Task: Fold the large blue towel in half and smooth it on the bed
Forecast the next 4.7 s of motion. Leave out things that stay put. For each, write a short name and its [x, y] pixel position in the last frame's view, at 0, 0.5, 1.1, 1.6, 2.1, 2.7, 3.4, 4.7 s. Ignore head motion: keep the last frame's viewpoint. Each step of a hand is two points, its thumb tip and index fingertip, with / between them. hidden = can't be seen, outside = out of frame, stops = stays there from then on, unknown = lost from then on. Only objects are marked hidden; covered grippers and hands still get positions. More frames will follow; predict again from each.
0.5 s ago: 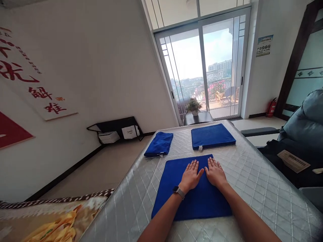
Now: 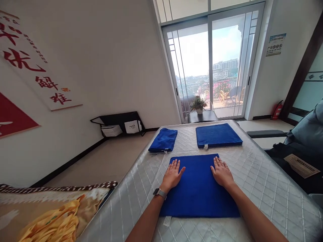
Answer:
left hand: [184, 169]/[180, 161] [178, 166]/[173, 160] [178, 166]/[173, 160] [179, 166]/[172, 161] [220, 160]/[217, 155] [202, 162]/[197, 155] [180, 162]/[175, 157] [180, 162]/[175, 157]

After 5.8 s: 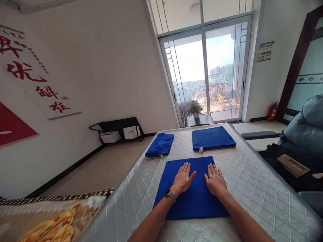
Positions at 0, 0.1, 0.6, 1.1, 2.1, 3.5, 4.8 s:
left hand: [194, 174]/[191, 165] [189, 174]/[185, 166] [175, 176]/[171, 167] [174, 175]/[169, 168] [200, 185]/[198, 170] [173, 190]/[169, 178] [181, 201]/[179, 184]
right hand: [205, 175]/[209, 166] [206, 175]/[209, 166] [205, 176]/[209, 166] [205, 176]/[209, 166] [207, 186]/[210, 174] [208, 194]/[213, 181] [208, 198]/[212, 183]

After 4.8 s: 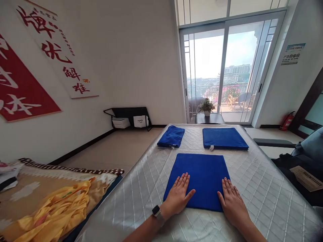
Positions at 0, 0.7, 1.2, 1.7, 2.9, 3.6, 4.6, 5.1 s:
left hand: [193, 192]/[191, 176] [183, 199]/[179, 180] [220, 215]/[218, 191] [187, 207]/[184, 188] [177, 208]/[180, 197] [224, 181]/[220, 169] [187, 167]/[181, 159] [188, 168]/[181, 160]
right hand: [219, 194]/[222, 181] [221, 204]/[223, 190] [223, 207]/[224, 192] [223, 207]/[224, 192] [216, 176]/[219, 167] [220, 178]/[218, 168] [217, 176]/[220, 167] [215, 164]/[218, 157]

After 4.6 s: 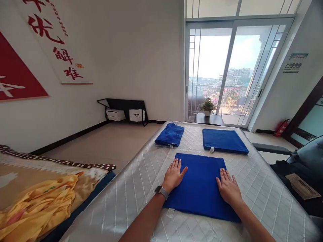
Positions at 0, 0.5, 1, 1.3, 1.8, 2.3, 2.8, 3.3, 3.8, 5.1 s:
left hand: [187, 169]/[180, 160] [188, 170]/[180, 161] [183, 168]/[176, 160] [192, 164]/[184, 156] [223, 168]/[222, 161] [191, 160]/[189, 154] [188, 159]/[181, 153] [227, 170]/[227, 162] [194, 161]/[189, 155] [183, 159]/[178, 154]
right hand: [217, 180]/[221, 170] [216, 167]/[218, 160] [217, 167]/[220, 160] [217, 167]/[220, 160] [218, 170]/[218, 161] [217, 167]/[220, 160] [218, 167]/[221, 160] [219, 171]/[219, 162] [217, 167]/[221, 160] [215, 165]/[218, 159]

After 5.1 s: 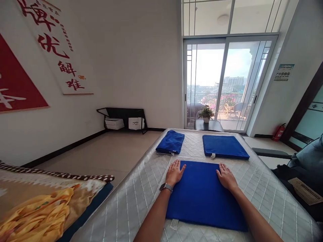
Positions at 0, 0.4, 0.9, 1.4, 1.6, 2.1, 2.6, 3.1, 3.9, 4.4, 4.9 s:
left hand: [185, 165]/[180, 161] [186, 167]/[180, 161] [228, 174]/[225, 167] [204, 172]/[199, 164] [192, 170]/[186, 163] [190, 169]/[183, 163] [190, 169]/[183, 162] [190, 169]/[183, 162] [233, 185]/[230, 176] [197, 178]/[192, 170] [188, 179]/[181, 169]
right hand: [217, 171]/[220, 164] [218, 171]/[220, 164] [221, 175]/[220, 165] [219, 171]/[221, 164] [219, 171]/[221, 165] [218, 171]/[221, 165] [221, 176]/[222, 168] [221, 183]/[223, 174] [223, 190]/[222, 177] [221, 184]/[223, 175] [221, 185]/[223, 175]

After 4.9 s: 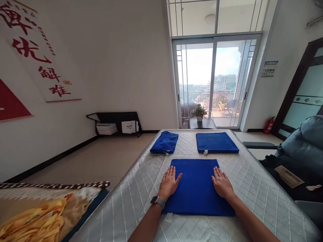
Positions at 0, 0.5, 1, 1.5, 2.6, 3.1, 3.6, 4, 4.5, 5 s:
left hand: [181, 175]/[175, 168] [181, 175]/[174, 168] [183, 178]/[177, 169] [223, 185]/[220, 175] [178, 184]/[174, 174] [177, 185]/[174, 174] [223, 208]/[222, 189] [200, 213]/[200, 193] [176, 216]/[172, 197] [178, 217]/[177, 203]
right hand: [213, 178]/[214, 169] [214, 184]/[215, 174] [214, 186]/[215, 176] [217, 190]/[214, 177] [214, 186]/[215, 176] [216, 200]/[219, 187] [219, 203]/[218, 189] [218, 201]/[219, 188] [217, 202]/[219, 188] [213, 192]/[214, 180]

